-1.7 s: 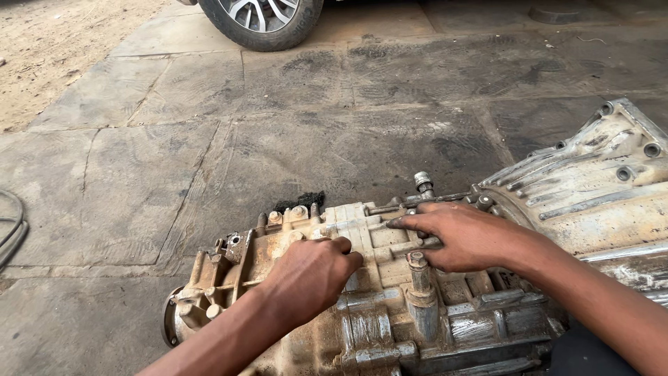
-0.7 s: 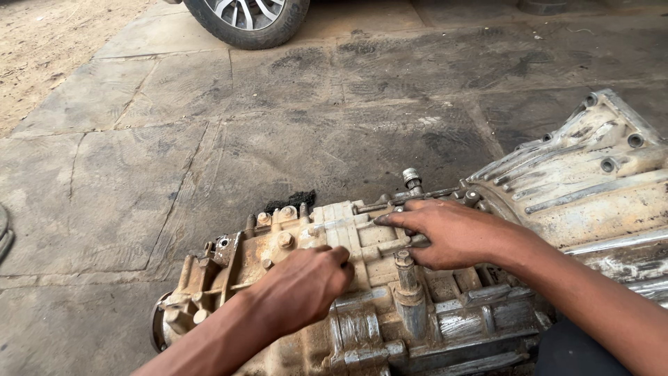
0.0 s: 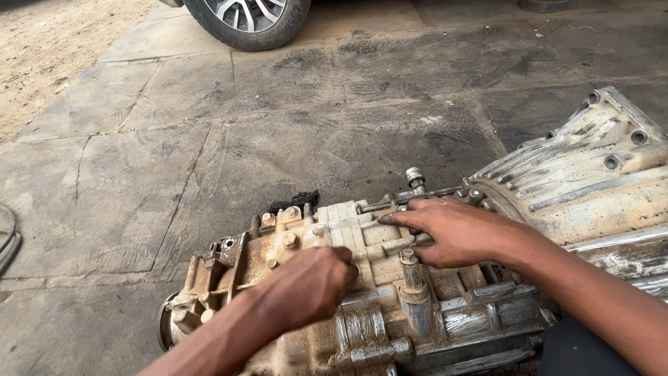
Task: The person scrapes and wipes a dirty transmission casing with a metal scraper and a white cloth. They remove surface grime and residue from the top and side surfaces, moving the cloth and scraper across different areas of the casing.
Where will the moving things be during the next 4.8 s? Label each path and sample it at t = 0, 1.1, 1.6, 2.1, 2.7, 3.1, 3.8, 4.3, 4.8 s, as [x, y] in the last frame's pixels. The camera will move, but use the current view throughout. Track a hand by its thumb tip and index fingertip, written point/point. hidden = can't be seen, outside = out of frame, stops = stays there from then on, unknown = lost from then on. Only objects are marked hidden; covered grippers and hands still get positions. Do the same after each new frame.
flat metal scraper blade: hidden hidden hidden [331, 272] [344, 280] [346, 281] hidden hidden hidden
left hand: [333, 263]/[338, 284] [338, 254]/[343, 265] [349, 254]/[349, 260] [324, 259]/[313, 269] [324, 266]/[309, 285] [318, 267]/[328, 282] [306, 262]/[307, 277] [321, 266]/[321, 278] [315, 265]/[310, 284]

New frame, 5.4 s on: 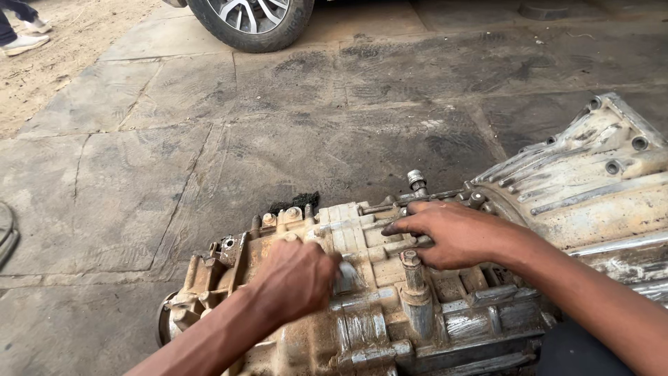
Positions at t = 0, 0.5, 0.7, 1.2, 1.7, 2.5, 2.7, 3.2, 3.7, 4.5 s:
flat metal scraper blade: hidden [334, 287] [339, 276] [341, 284] [339, 284] [339, 276] [341, 277] [347, 279] [353, 285] [356, 267]
left hand: [319, 265]/[311, 285] [319, 267]/[311, 286] [321, 268]/[318, 283] [324, 269]/[318, 290] [323, 264]/[313, 287] [323, 261]/[318, 274] [323, 261]/[321, 276] [332, 274]/[318, 284] [320, 274]/[317, 297] [333, 274]/[323, 299]

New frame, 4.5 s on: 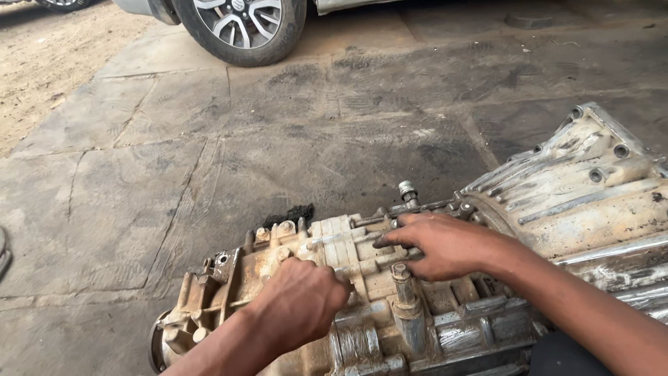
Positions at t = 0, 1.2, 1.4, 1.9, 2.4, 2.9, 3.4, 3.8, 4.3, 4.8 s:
flat metal scraper blade: [345, 282] [349, 296] [351, 299] [356, 306] [353, 301] [353, 278] [349, 282] [346, 285] [347, 291] [351, 301]
left hand: [323, 290]/[313, 317] [331, 285]/[318, 306] [329, 288]/[323, 307] [339, 294]/[320, 313] [337, 287]/[327, 303] [349, 278]/[332, 297] [335, 274]/[329, 293] [334, 278]/[319, 299] [340, 286]/[322, 300] [345, 283]/[339, 289]

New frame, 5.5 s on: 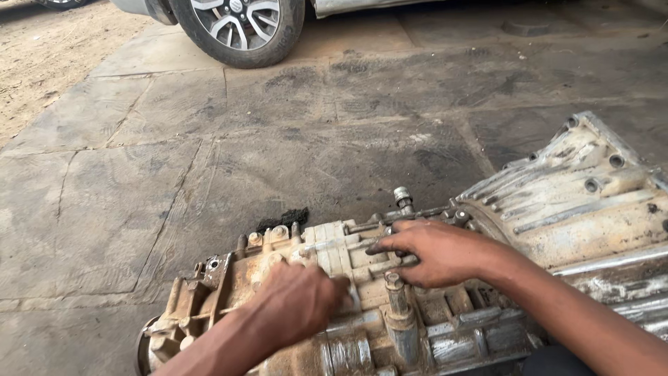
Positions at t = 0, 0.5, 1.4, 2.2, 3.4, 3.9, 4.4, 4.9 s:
flat metal scraper blade: [349, 300] [325, 275] hidden [337, 276] [332, 281] [311, 302] [290, 324] [311, 324]
left hand: [338, 287]/[327, 300] [328, 275]/[313, 275] [327, 280]/[314, 281] [329, 270]/[326, 275] [312, 282]/[298, 303] [273, 282]/[260, 297] [300, 286]/[301, 279] [315, 279]/[314, 282]

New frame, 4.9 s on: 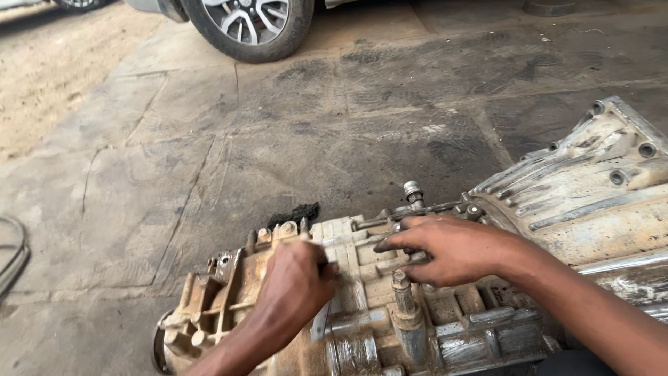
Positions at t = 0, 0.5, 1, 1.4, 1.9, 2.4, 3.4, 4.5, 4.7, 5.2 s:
flat metal scraper blade: [319, 322] [323, 334] [337, 322] [349, 311] [365, 296] [411, 278] [454, 319] [403, 362] [460, 335] [460, 322]
left hand: [323, 277]/[322, 279] [330, 281]/[324, 288] [368, 288]/[360, 294] [333, 301]/[332, 304] [365, 270]/[367, 278] [430, 267]/[434, 278] [255, 271]/[247, 262] [274, 269]/[266, 261] stops
right hand: [406, 277]/[381, 244] [407, 277]/[385, 245] [411, 277]/[389, 246] [406, 255]/[396, 226] [397, 235]/[397, 233] [490, 294]/[477, 312] [452, 339]/[469, 321] [411, 364]/[433, 348] [461, 352]/[478, 337] [457, 339]/[471, 328]

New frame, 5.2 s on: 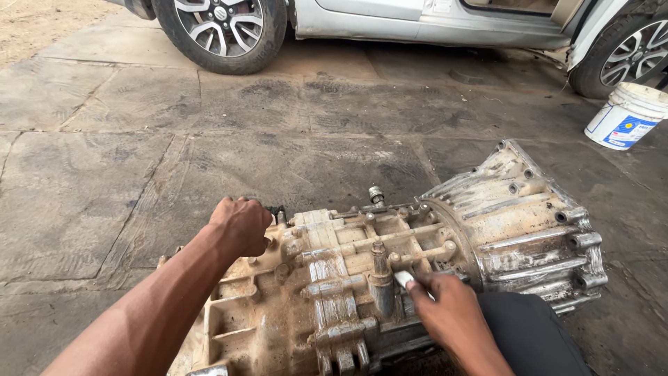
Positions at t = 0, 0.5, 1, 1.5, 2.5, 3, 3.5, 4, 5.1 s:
flat metal scraper blade: [407, 282] [398, 292] [377, 301] [401, 319] [401, 307] [393, 311] [386, 313] [382, 315] [393, 282]
left hand: [262, 243]/[255, 237] [264, 243]/[251, 240] [272, 243]/[259, 235] [273, 242]/[268, 231] [266, 239]/[263, 231] [274, 237]/[260, 240] [273, 241]/[257, 233] [272, 241]/[257, 234] [268, 231]/[264, 223]
right hand: [406, 291]/[414, 289] [410, 290]/[412, 296] [387, 304]/[395, 299] [395, 301]/[391, 309] [399, 294]/[410, 289] [397, 290]/[402, 285] [392, 292]/[395, 291] [380, 300]/[384, 293] [403, 300]/[407, 276]

